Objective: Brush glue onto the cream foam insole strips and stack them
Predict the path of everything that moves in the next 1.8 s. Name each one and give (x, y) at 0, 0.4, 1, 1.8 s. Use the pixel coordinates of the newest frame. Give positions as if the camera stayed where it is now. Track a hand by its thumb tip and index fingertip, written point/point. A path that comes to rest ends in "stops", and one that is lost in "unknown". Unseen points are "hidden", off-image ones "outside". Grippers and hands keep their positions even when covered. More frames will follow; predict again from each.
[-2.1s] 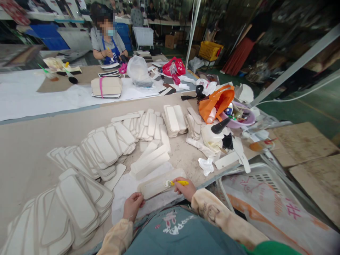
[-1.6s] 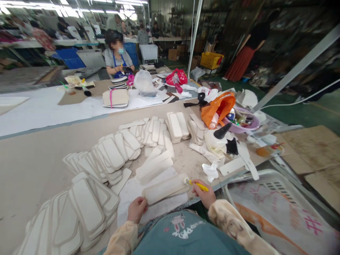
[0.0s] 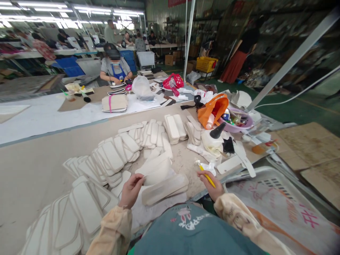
yellow-handled glue brush: (206, 175) (200, 175) (187, 178) (188, 180)
cream foam insole strip: (155, 171) (172, 183) (166, 188) (166, 188)
left hand: (143, 179)/(143, 179) (150, 190)/(149, 191) (146, 196)/(145, 194) (146, 196)/(145, 194)
right hand: (202, 177)/(200, 174) (191, 177)/(195, 175) (183, 182)/(187, 182) (186, 181)/(186, 183)

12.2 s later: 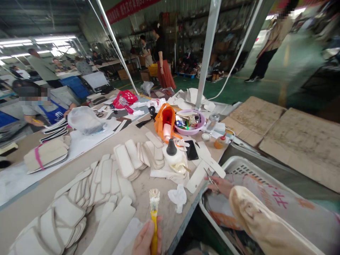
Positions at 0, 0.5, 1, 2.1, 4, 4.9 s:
yellow-handled glue brush: (154, 218) (165, 232) (160, 242) outside hidden (165, 245)
small metal scissors: (210, 179) (199, 227) (187, 212) (180, 254) (174, 223) (176, 228)
left hand: (154, 220)/(161, 219) (164, 234)/(171, 235) (159, 249)/(166, 244) outside unknown
right hand: (208, 184)/(205, 180) (196, 230)/(194, 217) (189, 215)/(183, 209) outside/(176, 246) (173, 228)/(176, 224) (174, 238)/(176, 225)

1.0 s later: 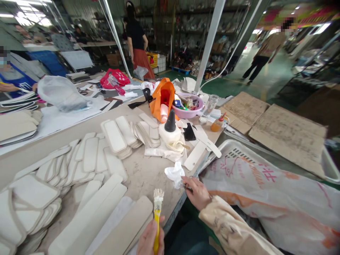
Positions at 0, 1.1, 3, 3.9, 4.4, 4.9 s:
yellow-handled glue brush: (157, 216) (169, 249) hidden (164, 216) (169, 215) (169, 216)
small metal scissors: (186, 186) (182, 224) (172, 197) (176, 200) stops
left hand: (157, 221)/(163, 219) outside/(176, 251) unknown
right hand: (188, 189)/(182, 183) (177, 238)/(177, 216) (171, 202)/(174, 199) (174, 210)/(176, 198) (174, 208)/(174, 194) (176, 208)/(178, 197)

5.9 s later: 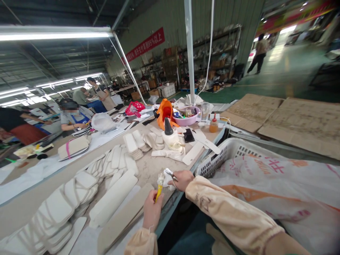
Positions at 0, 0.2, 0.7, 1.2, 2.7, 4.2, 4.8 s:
yellow-handled glue brush: (160, 188) (161, 190) (163, 190) (162, 191) (162, 190) (157, 188) (153, 194)
left hand: (163, 193)/(161, 196) (165, 193)/(163, 195) (167, 195)/(165, 198) (165, 196)/(163, 198) (163, 194)/(164, 196) (156, 192)/(160, 193) (151, 194)/(157, 198)
right hand: (168, 183)/(174, 179) (168, 186)/(172, 179) (169, 186)/(173, 180) (170, 185)/(174, 181) (170, 189)/(175, 184) (175, 184)/(178, 180) (178, 180)/(176, 175)

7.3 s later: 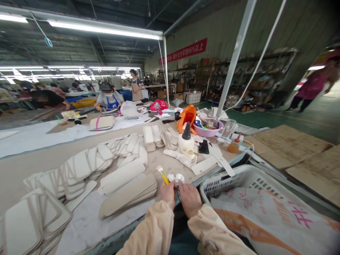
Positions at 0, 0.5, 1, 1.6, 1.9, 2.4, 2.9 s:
yellow-handled glue brush: (164, 176) (154, 171) (160, 179) (164, 183) (160, 184) (160, 185) (162, 188)
small metal scissors: (178, 186) (184, 187) (182, 187) (179, 189) (184, 186) (182, 194) (180, 196)
crumpled white tissue: (175, 178) (168, 173) (172, 181) (174, 188) stops
left hand: (176, 180)/(172, 181) (164, 172)/(161, 171) (173, 181)/(168, 178) (176, 185)/(171, 184) (172, 185)/(166, 184) (169, 187)/(166, 182) (167, 183)/(168, 183)
right hand: (183, 188)/(180, 181) (190, 192)/(187, 183) (183, 191)/(184, 180) (185, 188)/(181, 180) (188, 190)/(185, 180) (181, 198)/(181, 188) (177, 198)/(176, 200)

